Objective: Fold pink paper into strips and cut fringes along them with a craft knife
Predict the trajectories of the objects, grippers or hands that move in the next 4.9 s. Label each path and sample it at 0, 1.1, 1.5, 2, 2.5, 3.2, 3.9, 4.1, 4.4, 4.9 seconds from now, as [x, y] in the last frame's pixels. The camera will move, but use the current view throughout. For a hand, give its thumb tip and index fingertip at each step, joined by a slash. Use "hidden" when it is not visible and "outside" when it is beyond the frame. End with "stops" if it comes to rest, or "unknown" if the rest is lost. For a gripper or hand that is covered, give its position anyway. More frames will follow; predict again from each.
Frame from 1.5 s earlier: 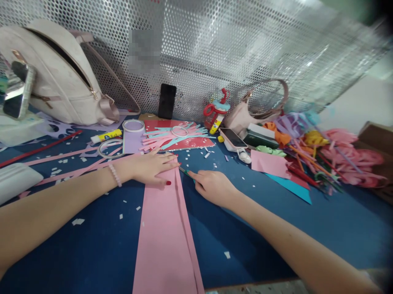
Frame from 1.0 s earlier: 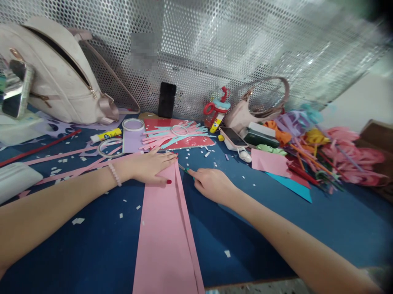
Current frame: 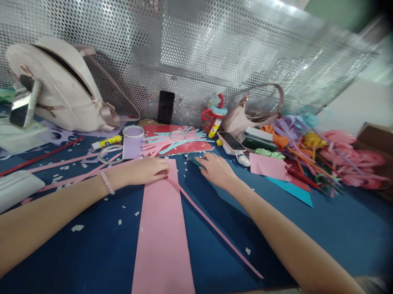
long pink paper sheet: [163, 225] [163, 225] [163, 225] [163, 225] [161, 220] [130, 221] [194, 168] [191, 169] [197, 175] [198, 169]
green craft knife: [196, 163] [199, 167] [199, 167] [194, 164] [209, 158] [204, 158] stops
thin pink paper strip: [212, 225] [161, 144] [160, 143] hidden hidden hidden hidden hidden hidden hidden
left hand: [167, 175]/[166, 178] [153, 146]/[152, 149] [152, 140]/[153, 134] [165, 181]/[176, 169] [165, 199]/[170, 162] [164, 158]/[175, 146] [165, 181]/[166, 187] [164, 185]/[163, 193] [167, 196]/[163, 199] [165, 189]/[163, 191]
right hand: [201, 167]/[195, 160] [178, 135]/[175, 136] [181, 139]/[177, 138] [192, 166]/[191, 161] [213, 164]/[209, 161] [189, 177]/[181, 177] [224, 160]/[221, 161] [206, 170]/[205, 174] [212, 175]/[215, 184] [199, 182]/[197, 185]

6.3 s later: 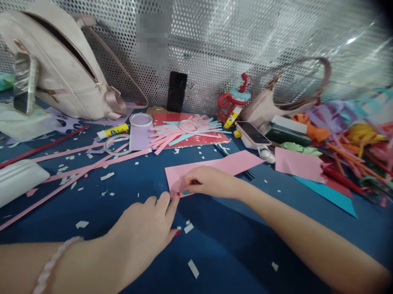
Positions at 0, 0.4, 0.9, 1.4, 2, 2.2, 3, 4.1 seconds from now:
long pink paper sheet: [216, 167] [212, 165] [212, 165] [217, 165] [209, 174] [206, 174] [183, 186] [194, 186]
left hand: [167, 224]/[174, 199] [165, 226]/[173, 200] [167, 223]/[171, 201] [151, 202]/[167, 201] [151, 202]/[165, 204] [159, 205]/[166, 203] [164, 200]/[160, 204] [162, 205]/[150, 206]
right hand: [187, 190]/[190, 194] [189, 187]/[193, 192] [184, 189]/[196, 190] [179, 194]/[191, 190] [213, 187]/[223, 181] [210, 190]/[217, 188] [195, 201]/[204, 191] [242, 182]/[243, 183]

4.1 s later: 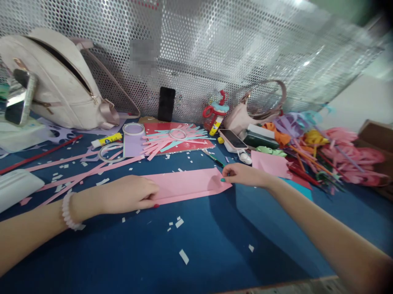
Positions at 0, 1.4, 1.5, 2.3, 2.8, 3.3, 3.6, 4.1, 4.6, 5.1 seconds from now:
long pink paper sheet: [183, 185] [178, 225] [176, 225] [162, 221] [152, 212] [150, 210] [150, 211] [151, 211] [150, 211] [148, 212]
green craft knife: [217, 162] [213, 159] [213, 159] [242, 233] [236, 251] [233, 241] [231, 240] [230, 233] [219, 224] [212, 218]
left hand: [156, 203]/[145, 205] [163, 232]/[183, 214] [161, 232]/[181, 215] [167, 209]/[182, 199] [192, 261]/[211, 232] [194, 271]/[216, 241] [193, 269]/[216, 243] [196, 270]/[217, 244] [194, 268]/[217, 243] [176, 269]/[190, 221]
right hand: [223, 180]/[225, 181] [209, 160]/[206, 149] [216, 163]/[212, 153] [259, 242]/[242, 232] [270, 269]/[242, 257] [264, 256]/[236, 247] [259, 254]/[233, 243] [255, 243]/[234, 237] [242, 229]/[221, 225] [236, 221]/[214, 221]

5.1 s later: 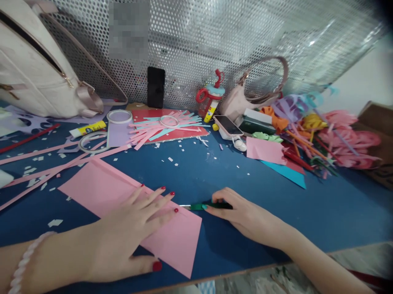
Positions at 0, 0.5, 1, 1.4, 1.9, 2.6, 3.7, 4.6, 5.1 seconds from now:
long pink paper sheet: [130, 204] [132, 206] [134, 207] [134, 208] [137, 211] [138, 210] [133, 221] [150, 225] [151, 224]
green craft knife: [201, 207] [194, 201] [181, 194] [175, 191] [169, 187] [156, 179] [163, 191] [186, 204] [183, 201]
left hand: [159, 260]/[176, 211] [159, 260]/[174, 208] [161, 261]/[173, 208] [155, 247]/[164, 195] [144, 236]/[153, 194] [144, 235]/[153, 194] [121, 181]/[134, 183] [151, 206]/[167, 191] [143, 229]/[168, 203]
right hand: [225, 210]/[202, 210] [216, 203]/[195, 205] [203, 195]/[182, 197] [196, 190]/[176, 194] [189, 186]/[170, 189] [175, 177]/[157, 181] [185, 189]/[164, 193] [212, 215]/[188, 210] [205, 212]/[185, 206]

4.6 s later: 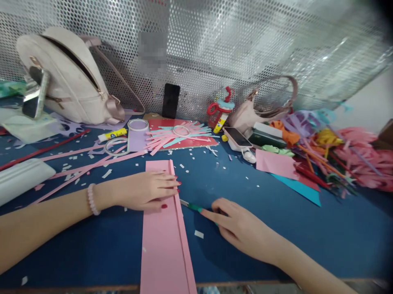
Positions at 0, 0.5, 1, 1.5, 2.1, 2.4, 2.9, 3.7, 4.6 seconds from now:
long pink paper sheet: [164, 225] [165, 224] [165, 221] [165, 220] [164, 218] [165, 217] [164, 216] [163, 212] [163, 212]
green craft knife: [196, 208] [194, 205] [191, 194] [189, 185] [188, 181] [185, 173] [190, 161] [209, 159] [209, 159]
thin pink paper strip: hidden hidden hidden hidden hidden hidden [184, 221] [193, 178] [174, 127]
thin white tape ring: [181, 131] [181, 131] [181, 131] [181, 131] [181, 131] [181, 131] [181, 131] [181, 131] [195, 112]
left hand: [165, 207]/[179, 194] [158, 227]/[181, 205] [160, 228]/[181, 204] [162, 221]/[182, 200] [160, 189]/[175, 177] [158, 190]/[174, 176] [161, 188]/[173, 179] [161, 182]/[161, 187] [165, 130]/[163, 129]
right hand: [222, 221]/[199, 214] [215, 218]/[196, 210] [210, 205]/[193, 199] [206, 193]/[190, 188] [204, 190]/[189, 184] [200, 182]/[186, 176] [203, 171]/[192, 164] [197, 147]/[191, 141] [197, 121]/[193, 121]

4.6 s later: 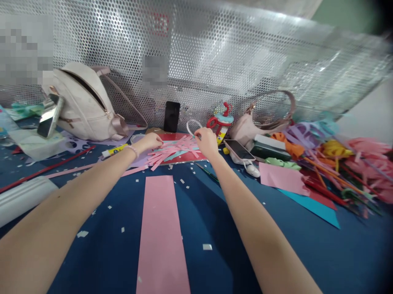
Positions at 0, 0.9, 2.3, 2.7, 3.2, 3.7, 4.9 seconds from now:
long pink paper sheet: [161, 230] [161, 230] [166, 231] [153, 201] [193, 186] [196, 187] [214, 194]
thin white tape ring: [194, 128] [188, 146] [180, 147] stops
left hand: [166, 146]/[164, 144] [164, 148]/[162, 146] [172, 170]/[174, 172] [189, 169]/[196, 170] [168, 209]/[164, 206] [167, 204]/[168, 208] [164, 203]/[167, 207]
right hand: [196, 137]/[193, 137] [193, 147]/[189, 147] [189, 176]/[175, 177] [200, 188]/[197, 191] [227, 177]/[225, 183] [201, 197]/[199, 201] [176, 205]/[172, 210]

